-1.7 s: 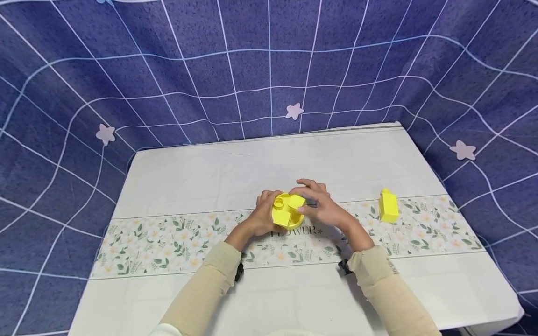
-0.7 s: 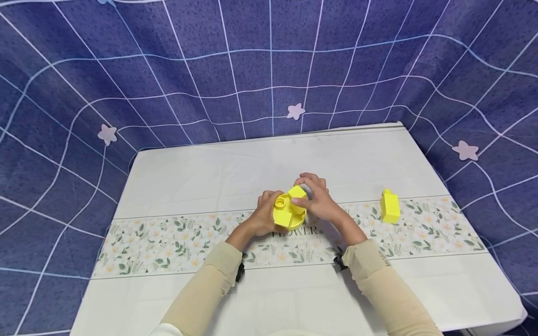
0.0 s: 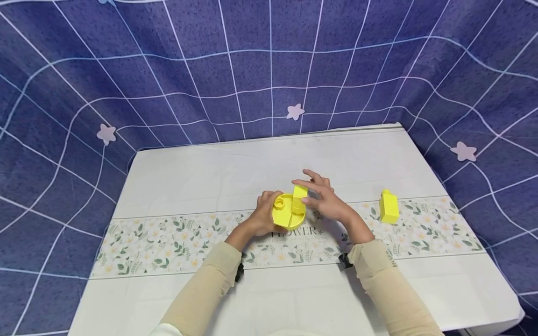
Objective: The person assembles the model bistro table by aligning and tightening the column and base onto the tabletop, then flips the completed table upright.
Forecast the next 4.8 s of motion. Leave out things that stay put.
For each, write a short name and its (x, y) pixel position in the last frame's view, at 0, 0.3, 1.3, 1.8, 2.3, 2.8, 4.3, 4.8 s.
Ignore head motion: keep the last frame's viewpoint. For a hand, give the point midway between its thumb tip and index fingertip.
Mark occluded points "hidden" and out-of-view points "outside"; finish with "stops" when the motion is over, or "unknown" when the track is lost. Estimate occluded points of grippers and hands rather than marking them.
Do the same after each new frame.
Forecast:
yellow square table leg: (299, 198) (301, 199) (302, 202) (304, 202) (304, 202) (304, 204) (303, 207) (303, 209)
right hand: (292, 191) (295, 196) (300, 193) (323, 190) (346, 191) (363, 193) (384, 208) (377, 209)

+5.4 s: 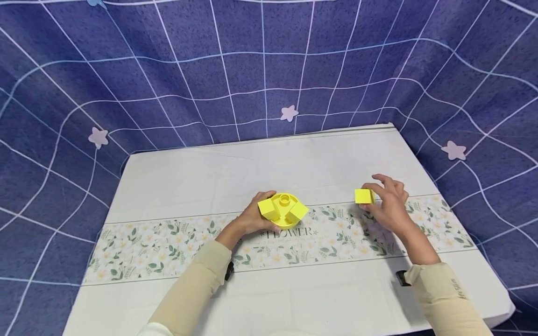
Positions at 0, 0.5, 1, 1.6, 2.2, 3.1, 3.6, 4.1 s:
yellow square table leg: (364, 197) (350, 191) (342, 185) (335, 184) (332, 183) (329, 184) (322, 186) (311, 190)
right hand: (356, 198) (344, 191) (334, 186) (327, 186) (325, 185) (321, 185) (314, 185) (305, 187)

